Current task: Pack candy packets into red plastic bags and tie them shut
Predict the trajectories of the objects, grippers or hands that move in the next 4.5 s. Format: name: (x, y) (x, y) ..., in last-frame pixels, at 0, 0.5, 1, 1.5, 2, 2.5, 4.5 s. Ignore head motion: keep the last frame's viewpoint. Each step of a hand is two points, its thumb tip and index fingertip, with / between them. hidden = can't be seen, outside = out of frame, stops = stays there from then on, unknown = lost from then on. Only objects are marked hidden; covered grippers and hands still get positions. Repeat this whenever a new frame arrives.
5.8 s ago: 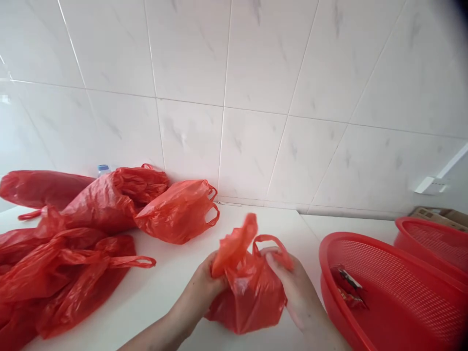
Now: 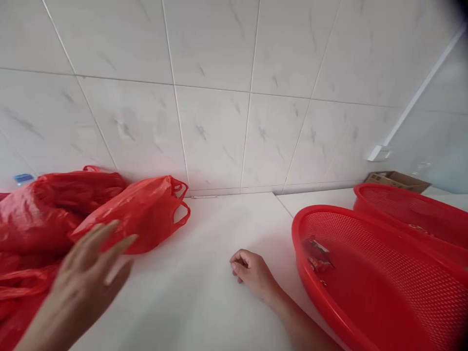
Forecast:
red plastic bag stuffed with spare bags: (139, 213) (138, 213) (180, 248) (174, 263) (164, 240) (148, 216) (145, 224)
red plastic bag: hidden hidden hidden hidden (205, 259) (204, 263) (236, 284)
left hand: (125, 256)/(132, 234) (157, 214)/(153, 186) (151, 251)/(159, 222) (213, 313)/(208, 241) (181, 230)/(194, 217) (165, 211)/(168, 199) (206, 281)/(223, 261)
right hand: (237, 265)/(233, 269) (237, 266)/(234, 271) (231, 267)/(220, 261) (211, 271)/(200, 253) (215, 289)/(217, 299) (205, 313)/(216, 327) (233, 306)/(237, 314)

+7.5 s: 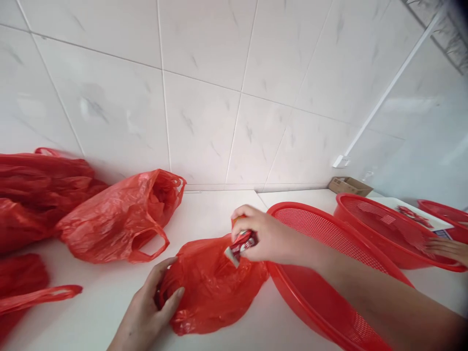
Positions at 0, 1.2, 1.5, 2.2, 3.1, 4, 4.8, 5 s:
red plastic bag: (216, 285) hidden hidden (217, 272) (173, 269) (220, 254) (233, 298) (238, 297)
bunch of candy packets: (241, 246) (206, 283) (206, 283) (213, 263) (184, 267) hidden hidden hidden
red perforated plastic basket: (333, 278) (318, 235) (314, 225) (375, 211) stops

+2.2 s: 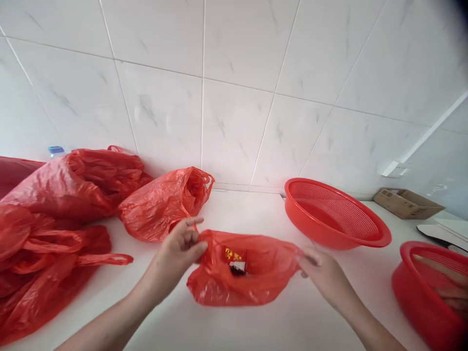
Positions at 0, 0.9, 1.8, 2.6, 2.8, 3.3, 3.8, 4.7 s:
red plastic bag: (243, 270) (207, 258) (252, 253) (264, 299) (266, 300) (264, 292) stops
bunch of candy packets: (235, 261) (211, 259) hidden hidden hidden hidden hidden hidden
left hand: (205, 244)/(202, 223) (183, 197)/(171, 169) (191, 181)/(187, 163) (277, 241)/(278, 211) (271, 262)/(279, 250) (256, 236)/(251, 245) (256, 247)/(253, 251) (244, 268)/(245, 277)
right hand: (302, 258)/(308, 271) (274, 253)/(262, 235) (337, 217)/(326, 220) (269, 234)/(268, 260) (273, 225)/(273, 248) (272, 253)/(259, 244) (270, 245)/(254, 239) (277, 232)/(278, 228)

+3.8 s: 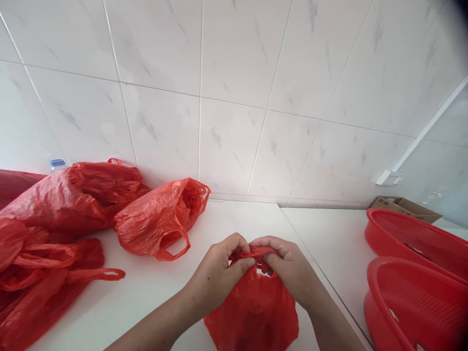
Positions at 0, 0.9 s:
left hand: (249, 258)/(246, 262) (236, 281)/(237, 290)
right hand: (263, 256)/(247, 250) (270, 243)/(271, 238)

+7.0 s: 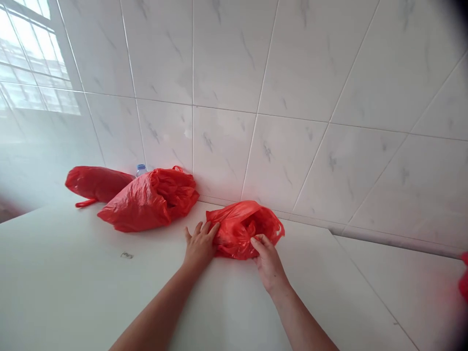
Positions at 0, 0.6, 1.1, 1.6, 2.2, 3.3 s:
red plastic bag stuffed with spare bags: (243, 230) (250, 249) (252, 243) (242, 237) (212, 216) (222, 221)
red plastic bag: hidden (274, 290) (298, 305) (311, 297) (319, 314) (359, 342)
left hand: (213, 242)/(219, 224) (250, 282)/(264, 252) (230, 241)/(236, 242) (253, 270)/(265, 253) (227, 232)/(225, 211) (278, 285)/(280, 290)
right hand: (252, 239)/(254, 244) (282, 288)/(269, 252) (326, 318)/(325, 309) (294, 306)/(305, 282) outside/(323, 347) outside

